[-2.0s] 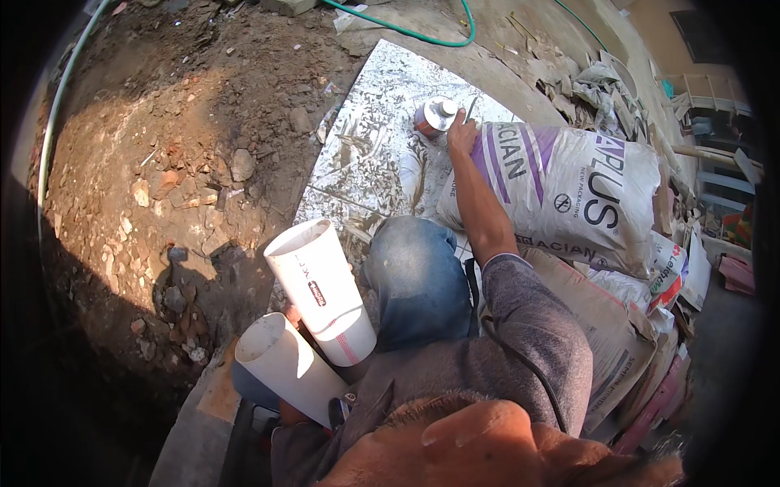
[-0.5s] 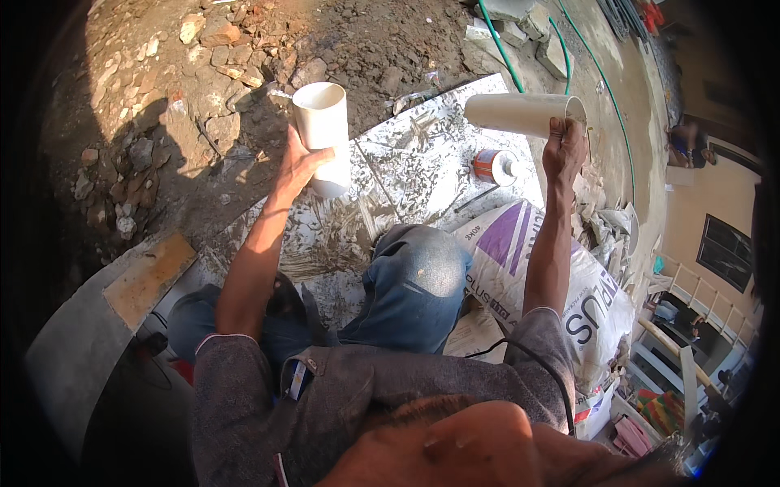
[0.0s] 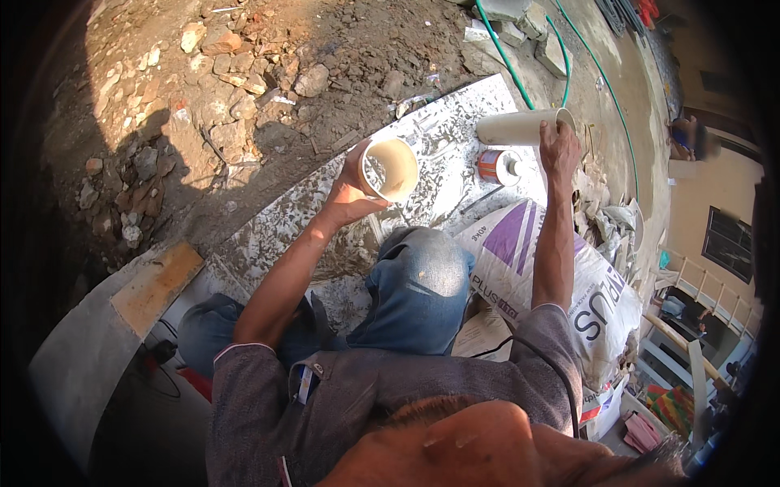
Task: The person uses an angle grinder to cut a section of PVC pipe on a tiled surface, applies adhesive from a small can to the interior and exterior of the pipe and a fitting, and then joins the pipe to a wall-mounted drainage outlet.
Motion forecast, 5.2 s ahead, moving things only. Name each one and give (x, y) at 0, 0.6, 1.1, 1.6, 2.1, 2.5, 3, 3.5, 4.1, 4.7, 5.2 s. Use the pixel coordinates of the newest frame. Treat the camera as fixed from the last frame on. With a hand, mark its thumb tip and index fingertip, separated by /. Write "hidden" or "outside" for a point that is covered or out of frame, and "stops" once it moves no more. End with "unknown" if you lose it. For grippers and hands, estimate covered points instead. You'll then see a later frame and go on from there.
white PVC pipe with printed label: (389, 172) (383, 177) (377, 168) (374, 176) (372, 181) (372, 178) (369, 177) (367, 181) (359, 186) (358, 189) (345, 199)
left hand: (393, 208)/(371, 140) (395, 193)/(379, 136) (366, 204)/(353, 160) (367, 208)/(350, 167) (398, 190)/(375, 155) (381, 181)/(376, 163) (385, 180)/(374, 161) (385, 179)/(375, 161) (386, 178)/(376, 158) (390, 192)/(376, 168) (399, 190)/(387, 181)
right hand: (545, 124)/(557, 122) (413, 164)/(414, 147) (403, 148)/(422, 130) (387, 114)/(398, 100) (396, 134)/(397, 143) (395, 140)/(396, 144) (396, 142)/(398, 143) (396, 146)/(395, 144) (390, 148)/(389, 144) (382, 147)/(377, 131) (380, 146)/(376, 127)

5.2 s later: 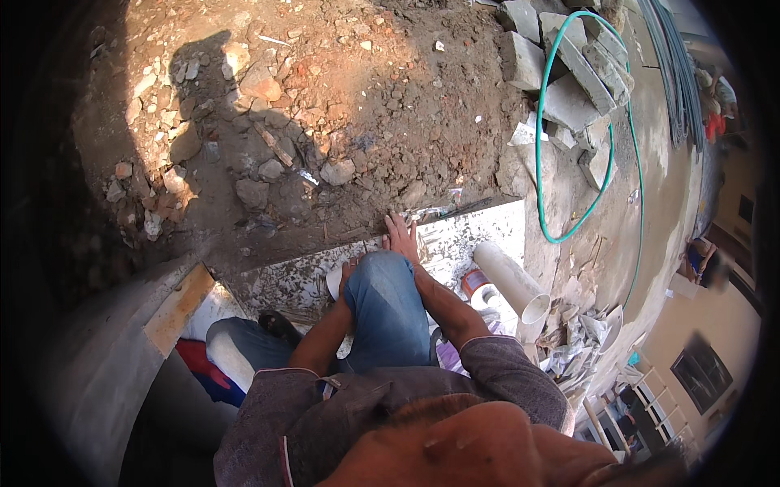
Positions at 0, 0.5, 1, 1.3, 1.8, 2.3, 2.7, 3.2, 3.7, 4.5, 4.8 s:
white PVC pipe with printed label: (341, 278) (363, 263) (373, 275) (367, 273) (359, 273) (357, 276) (352, 283) (350, 280) (368, 270) (357, 286) (365, 294)
left hand: (387, 285)/(382, 268) (374, 270)/(370, 247) (382, 286)/(373, 252) (386, 280)/(383, 256) (381, 275)/(378, 256) (380, 277)/(377, 259) (387, 289)/(377, 261) (373, 278)/(369, 258) (385, 285)/(380, 253) (364, 293)/(359, 250) (380, 308)/(384, 255)
right hand: (385, 240)/(387, 220) (389, 233)/(391, 220) (408, 276)/(407, 270) (398, 253)/(400, 261) (379, 250)/(384, 245) (383, 254)/(385, 254) (379, 256)/(384, 255) (375, 255)/(380, 252) (409, 251)/(414, 246) (519, 284)/(545, 278) (368, 300)/(385, 262)

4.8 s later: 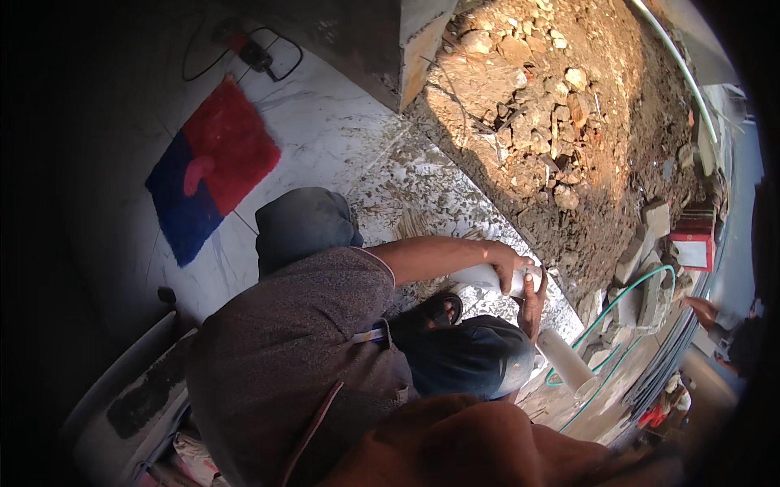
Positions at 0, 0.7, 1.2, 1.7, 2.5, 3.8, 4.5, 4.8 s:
white PVC pipe with printed label: (494, 275) (530, 158) (553, 174) (450, 188) (429, 193) (457, 175) (484, 169) (484, 169)
red and black angle grinder: (244, 45) (244, 45) (244, 45) (244, 45) (228, 56) (410, 156) (538, 197) (534, 175)
left hand: (502, 296)/(528, 264) (521, 142)/(524, 148) (542, 144)/(542, 136) (446, 152)/(433, 150) (254, 54)/(243, 68) (354, 196)/(364, 144) (483, 235)/(489, 213) (490, 227)/(487, 182)
right hand: (532, 278)/(539, 267) (586, 193)/(601, 183) (611, 207)/(606, 202) (508, 192)/(490, 189) (495, 202)/(489, 204) (459, 205)/(473, 185) (519, 213)/(506, 169) (504, 185)/(516, 167)

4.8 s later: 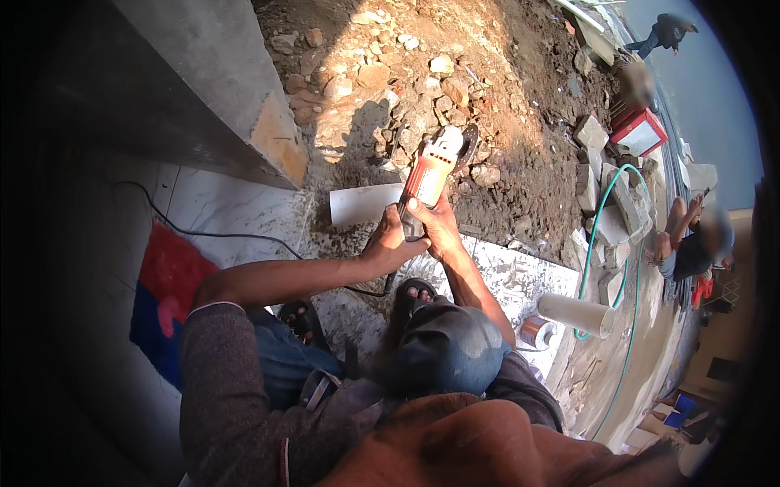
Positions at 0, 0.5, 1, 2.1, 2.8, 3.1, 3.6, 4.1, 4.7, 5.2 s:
white PVC pipe with printed label: (370, 203) (370, 203) (370, 203) (370, 203) (394, 175) (400, 176) stops
red and black angle grinder: (429, 178) (456, 181) (460, 183) (433, 198) (437, 207) (410, 187) (402, 181) stops
left hand: (424, 243)/(404, 205) (414, 183)/(421, 177) (403, 165)/(424, 169) (426, 176)/(449, 184) (365, 204)/(363, 167) (372, 205)/(364, 167) stops
right hand: (410, 201)/(421, 178) (421, 221)/(422, 181) (416, 216)/(408, 186) (421, 231)/(422, 216) (426, 246)/(435, 225) (401, 228)/(403, 205) (381, 217)/(386, 197) stops

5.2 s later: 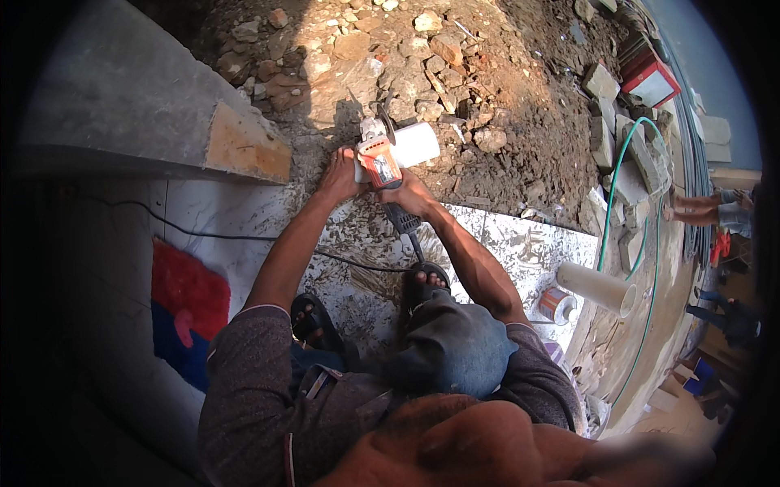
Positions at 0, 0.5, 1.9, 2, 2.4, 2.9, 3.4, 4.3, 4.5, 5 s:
red and black angle grinder: (384, 169) (383, 169) (392, 175) (391, 176) (392, 178) (395, 182) (397, 184) (413, 198) (423, 198) (422, 186)
right hand: (379, 200)/(381, 172) (378, 199)/(378, 174) (387, 209)/(391, 182) (387, 210)/(392, 183) (388, 211)/(395, 186) (391, 214)/(397, 189) (393, 216)/(397, 189) (407, 233)/(410, 205) (419, 235)/(422, 209) (413, 224)/(415, 197)

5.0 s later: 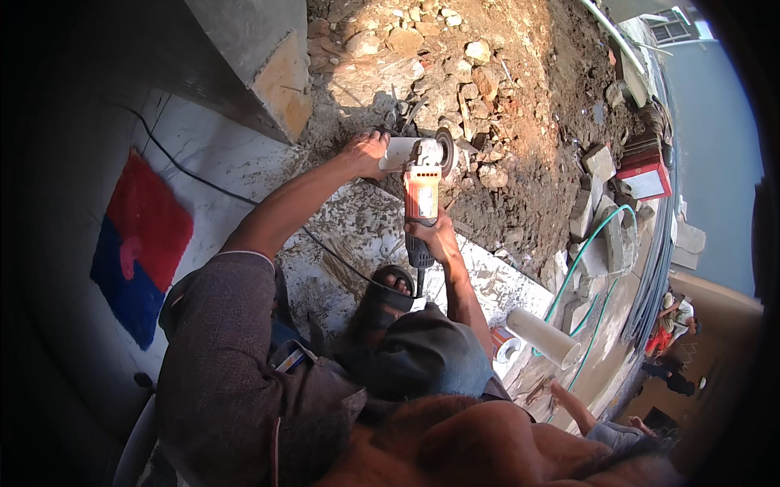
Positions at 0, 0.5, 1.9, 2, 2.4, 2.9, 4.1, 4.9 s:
red and black angle grinder: (423, 196) (393, 183) (398, 182) (400, 182) (395, 181) (400, 186) (430, 198) (397, 176)
left hand: (379, 175)/(374, 136) (367, 178)/(378, 154) (373, 176)/(380, 142) (376, 178)/(384, 145) (369, 170)/(378, 147) (382, 149)/(393, 147) (376, 167)/(377, 127) (377, 180)/(381, 147)
right hand: (404, 228)/(411, 204) (380, 213)/(396, 187) (386, 212)/(397, 181) (386, 212)/(397, 181) (384, 211)/(396, 172) (389, 214)/(403, 176) (413, 227)/(419, 205) (383, 207)/(393, 182)

